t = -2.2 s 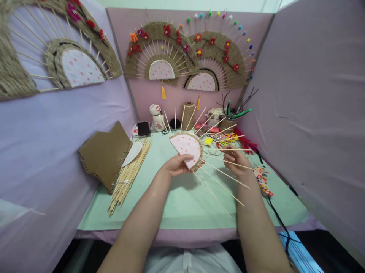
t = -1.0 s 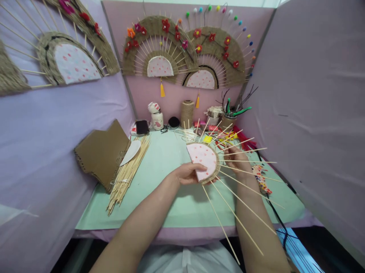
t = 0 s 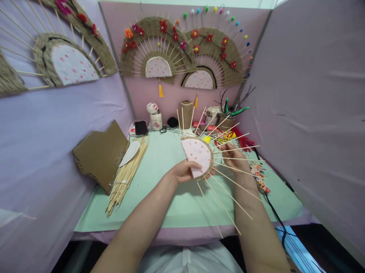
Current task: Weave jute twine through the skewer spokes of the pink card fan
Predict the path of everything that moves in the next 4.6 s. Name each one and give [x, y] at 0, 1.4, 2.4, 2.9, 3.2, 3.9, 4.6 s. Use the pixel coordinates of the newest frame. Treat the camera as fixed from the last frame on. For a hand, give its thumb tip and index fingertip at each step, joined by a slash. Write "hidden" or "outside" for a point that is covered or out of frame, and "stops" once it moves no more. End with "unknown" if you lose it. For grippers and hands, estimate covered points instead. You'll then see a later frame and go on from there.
pink card fan with skewer spokes: [198, 156] [183, 149] [201, 159] [204, 162] [202, 161] [182, 160] [181, 163]
left hand: [202, 169]/[212, 161] [186, 157]/[193, 148] [201, 172]/[214, 162] [200, 175]/[213, 160] [201, 177]/[213, 161] [182, 172]/[193, 156] [179, 177]/[193, 161]
right hand: [226, 144]/[229, 144] [242, 142]/[244, 139] [229, 143]/[234, 138] [229, 144]/[234, 139] [231, 144]/[235, 140] [245, 140]/[246, 139] [240, 140]/[244, 141]

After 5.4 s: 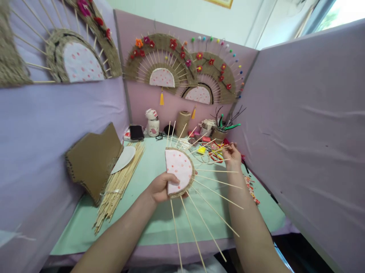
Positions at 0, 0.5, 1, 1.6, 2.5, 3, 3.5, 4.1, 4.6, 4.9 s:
pink card fan with skewer spokes: [180, 171] [178, 170] [178, 171] [182, 174] [190, 164] [182, 170] [184, 172] [184, 171] [183, 172] [185, 175]
jute twine strand: [211, 155] [214, 152] [208, 155] [197, 160] [203, 153] [196, 159] [198, 156] [200, 156] [212, 157] [209, 155]
left hand: [178, 183]/[191, 169] [177, 179]/[189, 168] [173, 182]/[190, 169] [178, 184]/[192, 172] [188, 163]/[194, 163] [179, 161]/[186, 161] [182, 166]/[190, 162] [180, 164]/[190, 158] [182, 165]/[192, 161] [183, 167]/[195, 163]

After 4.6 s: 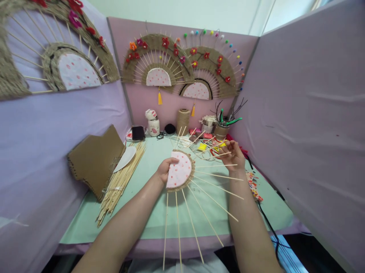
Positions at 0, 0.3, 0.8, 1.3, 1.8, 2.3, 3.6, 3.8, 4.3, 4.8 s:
pink card fan with skewer spokes: [180, 170] [182, 173] [187, 179] [187, 181] [187, 180] [187, 180] [190, 187] [190, 186] [191, 187] [192, 190]
jute twine strand: [210, 153] [207, 152] [191, 148] [194, 146] [201, 149] [210, 153] [193, 148] [193, 148] [204, 151] [207, 152]
left hand: [179, 162]/[190, 158] [180, 164]/[193, 160] [185, 173]/[198, 172] [183, 168]/[197, 170] [185, 168]/[199, 167] [185, 168]/[198, 169] [190, 161]/[202, 165] [190, 161]/[202, 166] [194, 166]/[202, 169] [195, 170]/[200, 173]
right hand: [235, 141]/[233, 142] [226, 141]/[225, 142] [191, 153]/[192, 145] [199, 149]/[200, 143] [210, 144]/[210, 142] [232, 140]/[232, 138] [194, 151]/[196, 143] [194, 151]/[196, 143] [214, 144]/[216, 142] [225, 141]/[226, 139]

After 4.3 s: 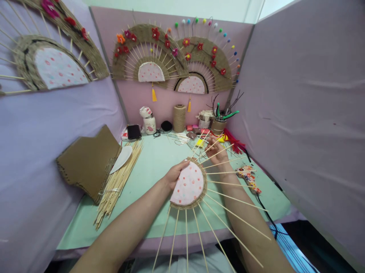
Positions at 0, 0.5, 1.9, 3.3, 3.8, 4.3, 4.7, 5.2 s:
jute twine strand: [201, 147] [204, 148] [191, 148] [201, 149] [196, 154] [197, 155] [198, 158] [198, 158]
left hand: [191, 163]/[199, 165] [192, 166]/[198, 169] [190, 159]/[200, 160] [192, 161]/[197, 161] [188, 158]/[190, 156] [188, 157]/[188, 155] [192, 161]/[193, 157] [191, 162]/[191, 157]
right hand: [211, 139]/[213, 137] [222, 136]/[222, 133] [188, 149]/[191, 144] [216, 137]/[219, 139] [196, 162]/[194, 160] [200, 163]/[197, 161] [200, 167]/[198, 164] [202, 166]/[201, 165]

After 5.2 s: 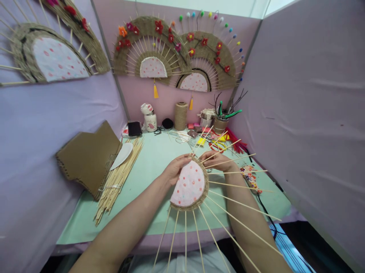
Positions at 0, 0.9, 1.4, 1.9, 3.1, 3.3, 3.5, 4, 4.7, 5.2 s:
pink card fan with skewer spokes: [190, 184] [188, 182] [189, 185] [189, 183] [190, 175] [193, 179] [193, 180] [191, 177] [185, 172] [175, 174]
jute twine strand: [200, 157] [202, 152] [205, 156] [209, 156] [199, 156] [200, 156] [200, 157] [201, 157] [201, 158] [204, 160]
left hand: [192, 160]/[193, 155] [191, 158]/[191, 155] [192, 161]/[193, 158] [191, 160]/[191, 157] [182, 154]/[181, 155] [188, 155]/[188, 155] [190, 158]/[193, 157] [190, 160]/[190, 151] [183, 156]/[183, 148] [178, 159]/[178, 152]
right hand: [204, 165]/[202, 163] [209, 145]/[212, 144] [221, 137]/[222, 140] [229, 136]/[231, 140] [196, 161]/[194, 160] [198, 162]/[198, 162] [199, 161]/[202, 163] [199, 164]/[200, 164] [205, 154]/[209, 157] [218, 136]/[218, 140]

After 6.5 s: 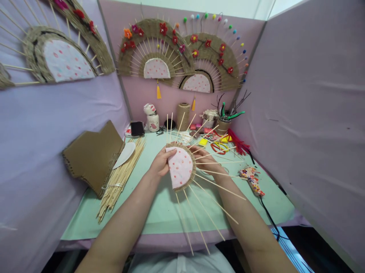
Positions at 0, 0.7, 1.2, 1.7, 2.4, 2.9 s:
pink card fan with skewer spokes: [181, 166] [184, 167] [184, 167] [183, 168] [179, 168] [170, 155]
jute twine strand: [195, 153] [195, 152] [199, 153] [200, 157] [210, 158] [198, 163]
left hand: [178, 150]/[176, 143] [182, 155]/[183, 151] [182, 156]/[183, 151] [180, 156]/[182, 146] [178, 155]/[180, 151] [163, 144]/[163, 136]
right hand: [190, 158]/[187, 149] [190, 152]/[189, 150] [198, 153]/[198, 154] [204, 152]/[202, 154] [232, 138]/[230, 136] [202, 160]/[198, 159]

